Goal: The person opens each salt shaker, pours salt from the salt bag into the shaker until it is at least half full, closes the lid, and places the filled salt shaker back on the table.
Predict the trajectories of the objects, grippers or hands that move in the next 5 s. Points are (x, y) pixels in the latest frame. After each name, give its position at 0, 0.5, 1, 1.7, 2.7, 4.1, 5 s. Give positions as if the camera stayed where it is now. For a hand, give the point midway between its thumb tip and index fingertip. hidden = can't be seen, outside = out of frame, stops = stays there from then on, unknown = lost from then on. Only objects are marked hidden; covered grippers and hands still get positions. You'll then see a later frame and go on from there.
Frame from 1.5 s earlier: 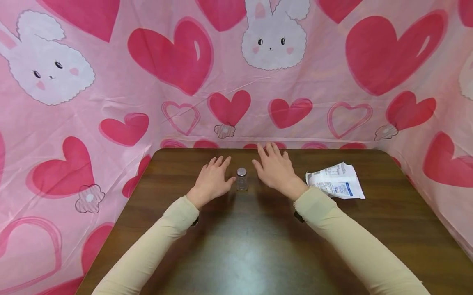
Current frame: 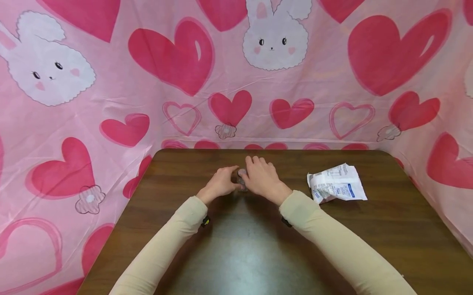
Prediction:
right hand: (244, 168) (243, 173) (239, 174) stops

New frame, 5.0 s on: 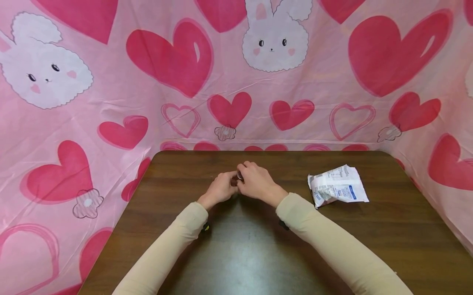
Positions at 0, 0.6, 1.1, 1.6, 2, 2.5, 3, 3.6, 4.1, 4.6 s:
round metal shaker lid: (239, 175) (241, 175) (241, 176) (241, 176) (241, 175) (241, 176) (241, 175) (241, 175) (246, 177) (254, 181)
right hand: (238, 178) (238, 178) (238, 178) (238, 178) (239, 179) (238, 179) (239, 178) (238, 179) (244, 181) (250, 185)

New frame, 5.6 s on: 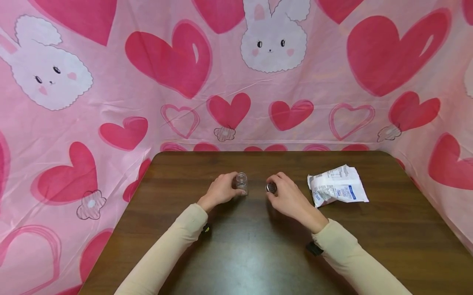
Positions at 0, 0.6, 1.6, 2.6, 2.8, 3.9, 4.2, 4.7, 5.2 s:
round metal shaker lid: (271, 187) (281, 191) (293, 201) (306, 209) (308, 210) (321, 222) (325, 226) (327, 230) (329, 233)
left hand: (243, 187) (243, 187) (241, 185) (235, 185) (234, 186) (230, 191) (230, 192) (232, 196) (234, 198)
right hand: (267, 189) (277, 194) (289, 203) (302, 212) (304, 213) (318, 226) (321, 229) (324, 234) (327, 237)

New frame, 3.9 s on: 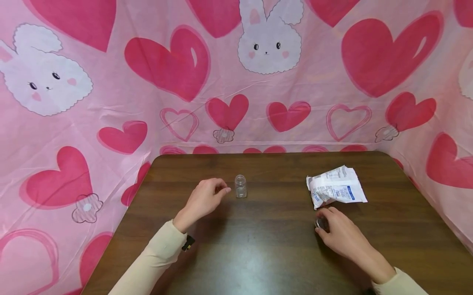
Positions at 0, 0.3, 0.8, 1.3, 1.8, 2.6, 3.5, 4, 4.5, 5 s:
round metal shaker lid: (321, 223) (324, 227) (327, 231) (329, 234) (329, 235) stops
left hand: (229, 193) (229, 194) (231, 197) (233, 200) (234, 200) (234, 201) (235, 202) (238, 203) (248, 206) (249, 207)
right hand: (317, 227) (320, 230) (323, 235) (326, 238) (326, 240) (326, 240) (360, 204) (357, 192) (348, 189) (349, 189)

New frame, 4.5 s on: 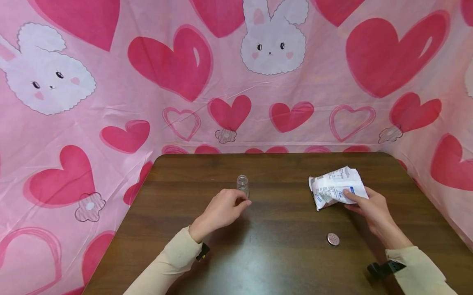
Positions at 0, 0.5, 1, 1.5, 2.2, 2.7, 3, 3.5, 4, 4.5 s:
white and blue salt bag: (338, 188) (337, 187) (333, 186) (327, 186) (317, 188) (311, 191) (308, 193) (305, 194) (299, 198) (296, 201)
left hand: (249, 207) (251, 208) (251, 207) (253, 206) (258, 204) (266, 198) (276, 194) (293, 181) (301, 177) (294, 186)
right hand: (351, 191) (352, 191) (350, 189) (344, 188) (334, 187) (325, 188) (322, 188) (318, 189) (310, 190) (305, 192)

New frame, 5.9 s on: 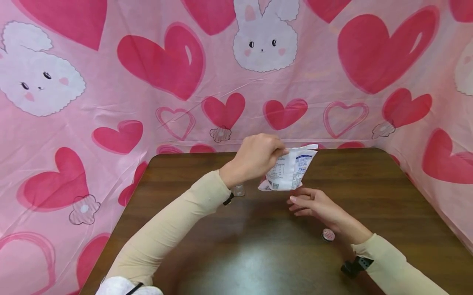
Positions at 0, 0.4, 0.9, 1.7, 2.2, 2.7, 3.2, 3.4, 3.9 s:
white and blue salt bag: (290, 169) (289, 164) (287, 162) (289, 166) (287, 160) (278, 158) (271, 158) (270, 158) (266, 160)
left hand: (288, 152) (288, 147) (287, 144) (290, 150) (282, 143) (265, 146) (255, 151) (252, 154) (246, 158)
right hand: (293, 197) (267, 197) (265, 191) (265, 188) (277, 172) (272, 170) (270, 170) stops

